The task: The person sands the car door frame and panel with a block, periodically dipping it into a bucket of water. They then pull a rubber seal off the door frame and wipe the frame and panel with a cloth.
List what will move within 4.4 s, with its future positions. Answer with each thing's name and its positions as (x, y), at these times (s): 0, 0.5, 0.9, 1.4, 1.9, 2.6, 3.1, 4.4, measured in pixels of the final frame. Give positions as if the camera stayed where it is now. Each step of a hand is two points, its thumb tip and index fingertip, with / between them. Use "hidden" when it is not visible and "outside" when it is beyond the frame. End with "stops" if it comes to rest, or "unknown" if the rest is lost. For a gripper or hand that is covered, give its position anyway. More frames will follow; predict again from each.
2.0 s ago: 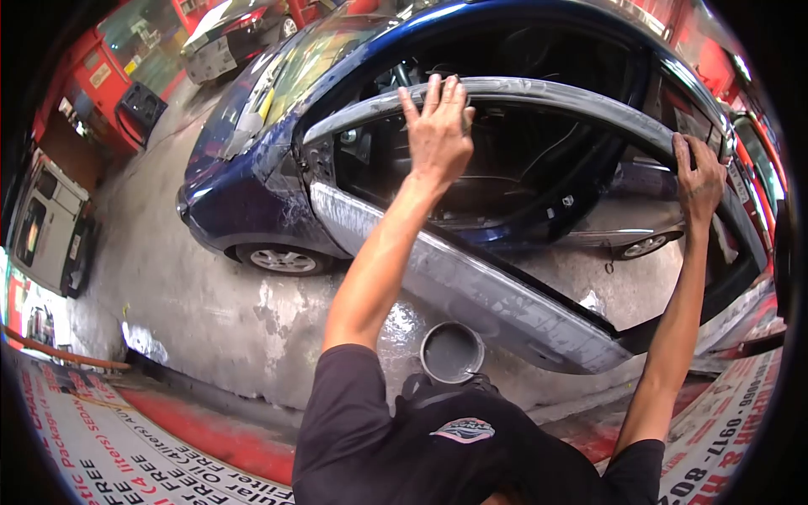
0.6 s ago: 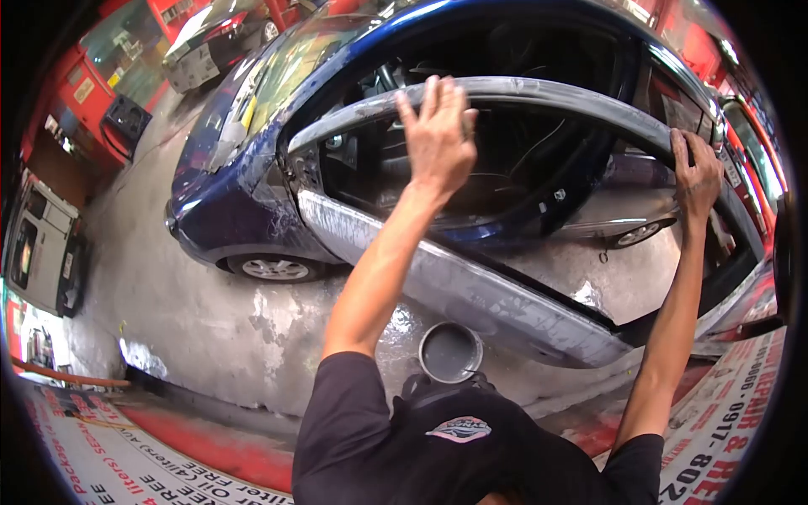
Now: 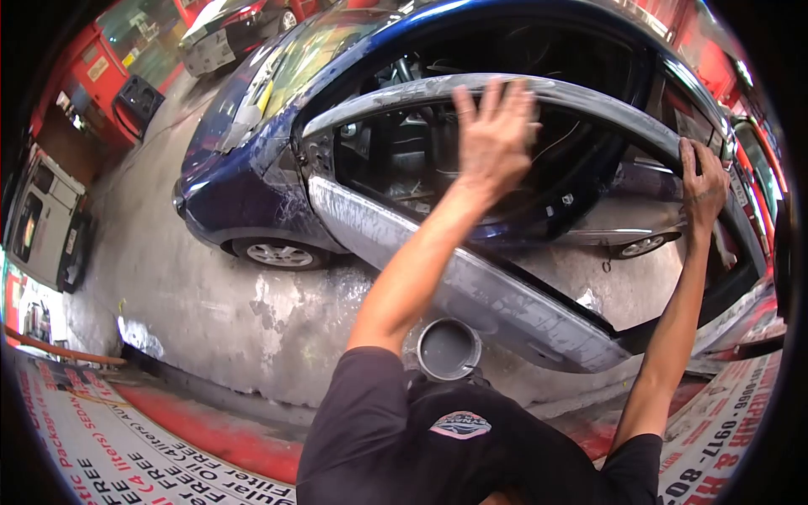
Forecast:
dark sanding block wrapped in sandpaper: (518, 124) (464, 120) (509, 125) (413, 131) (430, 222) (473, 244) (516, 268) (539, 130)
left hand: (534, 125)/(527, 95) (487, 113)/(472, 88) (525, 118)/(518, 91) (424, 121)/(412, 105) (444, 222)/(440, 220) (448, 218)/(444, 219) (519, 260)/(518, 260) (471, 229)/(462, 237)
right hand: (684, 142)/(691, 141) (682, 142)/(690, 139) (681, 144)/(688, 142) (681, 143)/(688, 138) (408, 126)/(418, 78) (643, 201)/(666, 177) (523, 278)/(505, 247) (559, 134)/(532, 95)

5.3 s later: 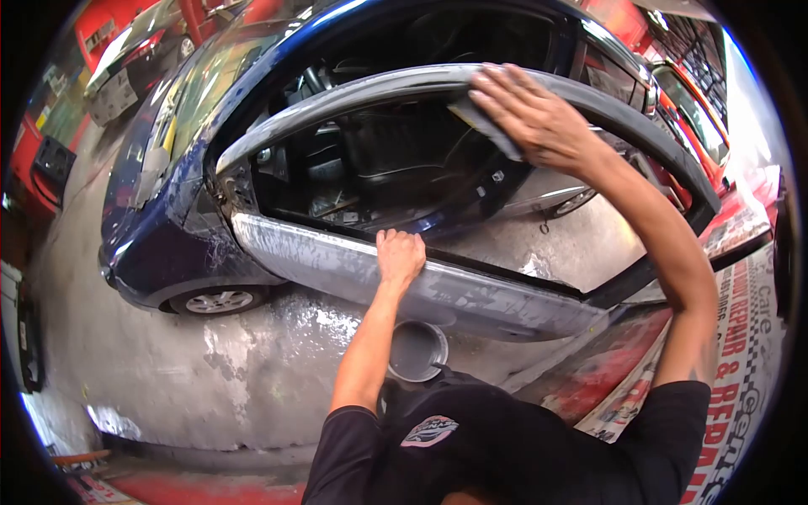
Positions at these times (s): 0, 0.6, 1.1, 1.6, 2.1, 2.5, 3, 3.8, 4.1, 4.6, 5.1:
dark sanding block wrapped in sandpaper: (492, 121) (498, 121) (452, 118) (464, 122) (426, 122) (443, 124) (434, 124) (404, 125) (451, 120) (546, 122) (669, 169)
right hand: (512, 124)/(481, 86) (512, 124)/(482, 88) (476, 120)/(439, 87) (482, 119)/(450, 89) (447, 123)/(416, 94) (464, 121)/(435, 90) (452, 124)/(424, 91) (422, 121)/(397, 91) (471, 120)/(439, 86) (561, 129)/(544, 86) (668, 194)/(681, 156)

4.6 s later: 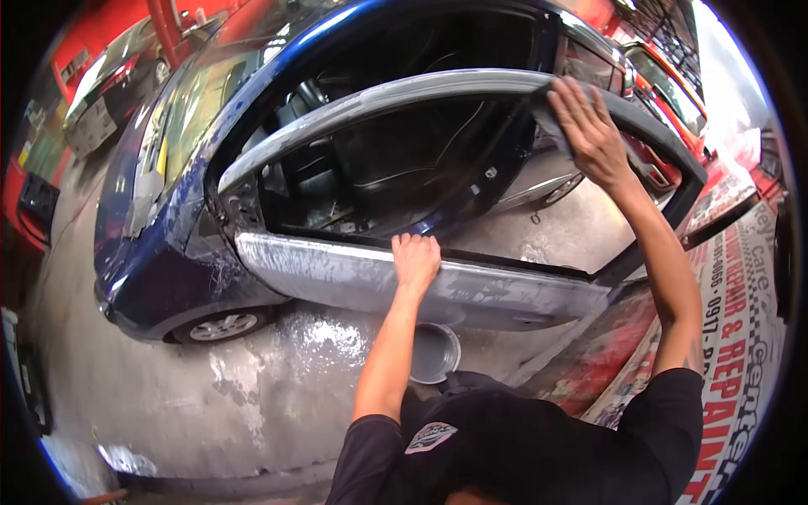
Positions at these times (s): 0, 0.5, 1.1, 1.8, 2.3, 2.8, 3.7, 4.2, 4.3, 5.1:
dark sanding block wrapped in sandpaper: (555, 120) (661, 152) (635, 222) (637, 241) (618, 239) (657, 242) (702, 176) (700, 176) (706, 184) (708, 187)
left hand: (431, 239)/(425, 247) (436, 240)/(425, 247) (628, 224)/(628, 228) (633, 239)/(631, 233) (604, 221)/(611, 227) (664, 249)/(660, 247) (701, 182)/(702, 175) (698, 181)/(701, 177) (703, 187)/(706, 185) (706, 190)/(708, 186)
right hand: (568, 125)/(553, 87) (662, 174)/(671, 139) (630, 263)/(642, 238) (643, 249)/(639, 246) (625, 265)/(635, 251) (651, 256)/(659, 254) (673, 224)/(660, 218) stops

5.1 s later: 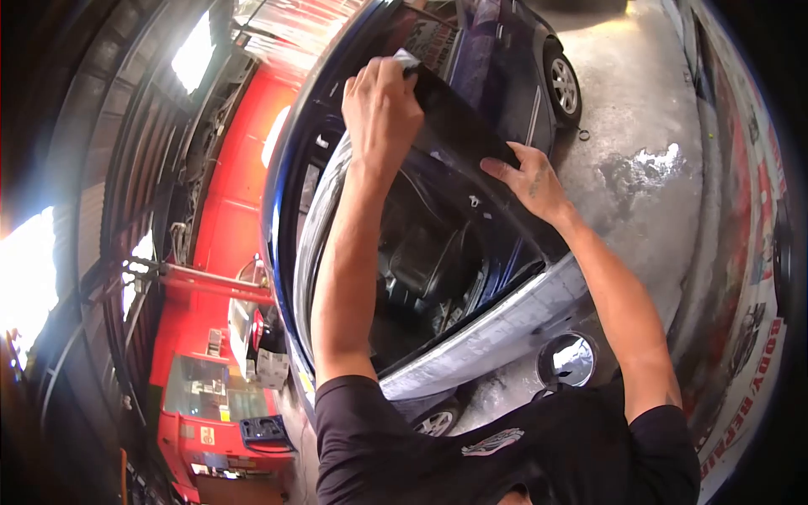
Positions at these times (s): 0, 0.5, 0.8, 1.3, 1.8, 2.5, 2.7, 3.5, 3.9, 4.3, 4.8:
dark sanding block wrapped in sandpaper: (404, 73) (397, 79) (388, 93) (412, 63) (394, 84) (416, 59) (381, 107) (308, 79) (394, 101) (412, 77) (402, 83)
left hand: (411, 77)/(398, 78) (407, 85)/(395, 84) (399, 95)/(391, 92) (416, 73)/(402, 71) (404, 88)/(393, 86) (426, 60)/(409, 60) (395, 106)/(381, 107) (341, 61)/(326, 62) (402, 110)/(397, 103) (417, 96)/(420, 87) (403, 110)/(408, 99)

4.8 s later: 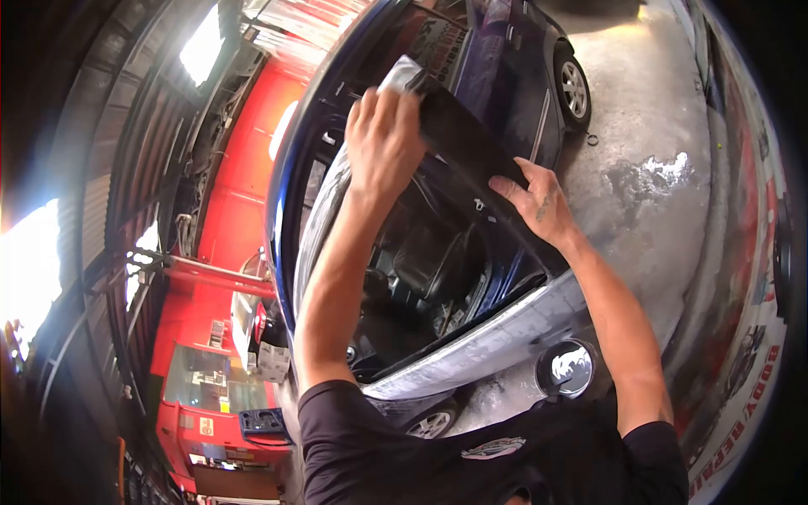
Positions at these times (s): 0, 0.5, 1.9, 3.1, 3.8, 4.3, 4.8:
dark sanding block wrapped in sandpaper: (404, 92) hidden hidden (325, 194) (325, 189) (326, 188) (346, 177)
left hand: (404, 120)/(410, 109) (419, 95)/(428, 84) (431, 80)/(440, 68) (337, 190)/(333, 181) (332, 184)/(331, 177) (333, 183)/(329, 175) (363, 174)/(349, 165)
right hand: (489, 181)/(496, 175) (492, 177)/(502, 172) (490, 178)/(499, 171) (405, 190)/(369, 148) (390, 190)/(375, 142) (424, 132)/(409, 93) (452, 165)/(483, 140)

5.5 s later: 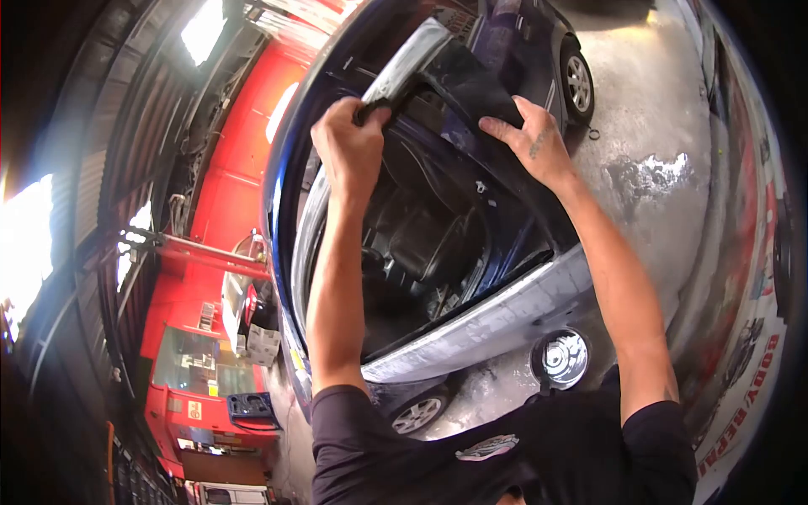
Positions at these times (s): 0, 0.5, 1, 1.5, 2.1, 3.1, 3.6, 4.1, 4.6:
dark sanding block wrapped in sandpaper: (370, 111) (397, 72) (365, 116) (399, 80) (348, 154) (402, 84) (379, 99) (406, 63) (379, 104)
left hand: (386, 112)/(373, 112) (413, 74)/(391, 70) (384, 110)/(363, 117) (406, 84)/(390, 89) (361, 154)/(353, 153) (406, 89)/(394, 92) (394, 97)/(376, 100) (419, 65)/(401, 68) (392, 102)/(375, 107)
right hand: (484, 119)/(506, 106) (482, 120)/(496, 109) (490, 120)/(508, 111) (481, 127)/(505, 116) (479, 128)/(519, 101) (484, 122)/(514, 120) (485, 126)/(498, 112) (489, 124)/(510, 115) (491, 125)/(511, 126)

